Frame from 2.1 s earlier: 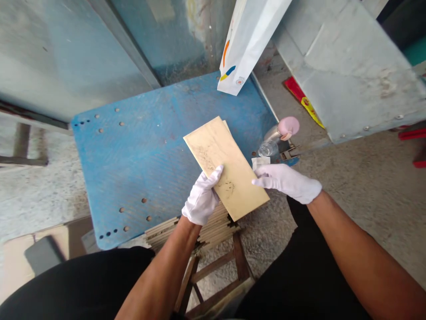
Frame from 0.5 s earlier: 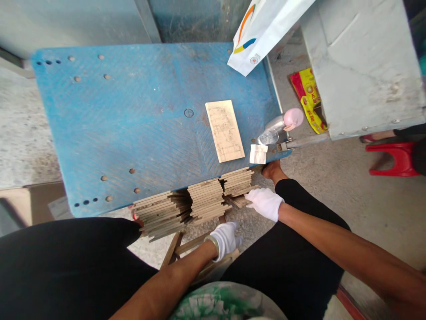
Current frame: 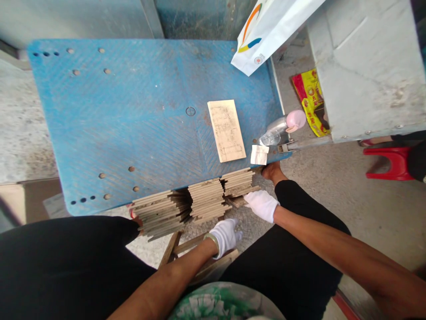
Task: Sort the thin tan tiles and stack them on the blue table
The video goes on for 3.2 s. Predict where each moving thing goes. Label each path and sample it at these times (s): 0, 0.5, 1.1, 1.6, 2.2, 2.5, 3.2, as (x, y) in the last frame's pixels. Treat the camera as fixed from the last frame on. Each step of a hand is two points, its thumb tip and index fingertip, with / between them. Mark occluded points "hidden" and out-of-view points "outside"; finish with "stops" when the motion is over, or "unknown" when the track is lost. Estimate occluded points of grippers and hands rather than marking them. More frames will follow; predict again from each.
thin tan tile: (226, 131) (226, 131) (225, 130) (224, 130) (225, 131) (229, 130) (241, 155)
left hand: (240, 234)/(237, 222) (255, 237)/(253, 228) (227, 150)/(226, 145) (228, 151)/(226, 146) (228, 139)/(226, 144) unknown

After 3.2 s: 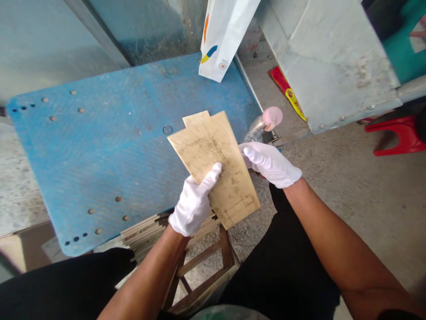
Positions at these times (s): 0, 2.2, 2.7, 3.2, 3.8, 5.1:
thin tan tile: (214, 169) (235, 214) hidden hidden hidden hidden
thin tan tile: (197, 121) (197, 121) (197, 121) (197, 121) (191, 142) (248, 199)
left hand: (219, 167)/(220, 161) (225, 252)/(223, 242) unknown
right hand: (246, 148)/(233, 153) (241, 215)/(242, 213) (229, 199)/(226, 191) (224, 160)/(227, 153) (224, 158)/(225, 157) (259, 132)/(257, 127)

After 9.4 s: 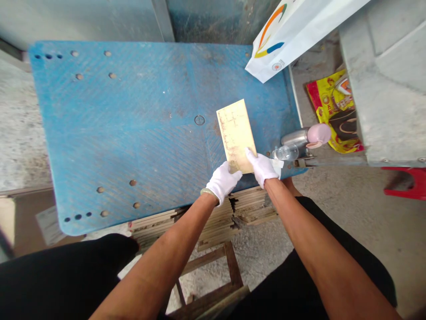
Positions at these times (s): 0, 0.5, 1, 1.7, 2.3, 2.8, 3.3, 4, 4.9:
thin tan tile: (237, 137) (246, 170) (267, 250) outside (263, 260) (253, 233) (253, 231) hidden hidden

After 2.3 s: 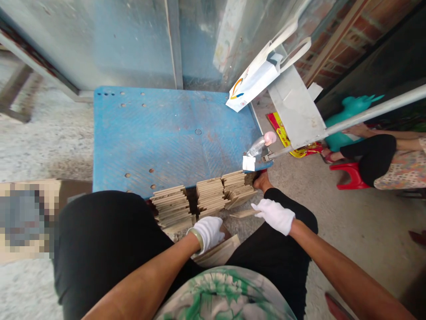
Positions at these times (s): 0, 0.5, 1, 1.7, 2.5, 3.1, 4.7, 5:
thin tan tile: (244, 213) (238, 208) (237, 202) hidden hidden hidden hidden hidden
left hand: (223, 235)/(221, 227) (224, 235)/(221, 232) (223, 235)/(220, 232) (224, 248)/(216, 237) (207, 241)/(202, 230) (213, 244)/(203, 232) (183, 248)/(179, 236) unknown
right hand: (257, 213)/(253, 209) (245, 208)/(242, 203) (247, 198)/(244, 196) (240, 208)/(234, 202) (228, 220)/(224, 220) (230, 224)/(221, 221) (194, 229)/(192, 225) (191, 241)/(187, 227)

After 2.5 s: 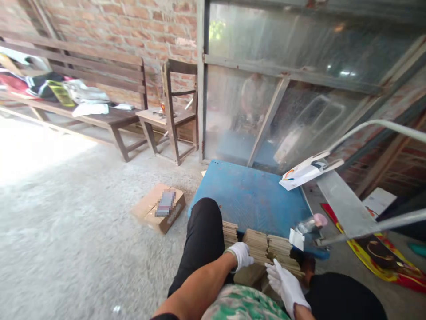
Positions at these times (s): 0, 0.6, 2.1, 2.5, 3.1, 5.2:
thin tan tile: hidden hidden (229, 262) (228, 266) (232, 271) hidden
left hand: (254, 263)/(249, 258) (256, 274)/(248, 264) (226, 275)/(224, 266) unknown
right hand: (272, 259)/(268, 265) (274, 256)/(266, 260) (239, 263)/(237, 260) (233, 273)/(232, 260) (238, 275)/(239, 273) (274, 206)/(269, 216)

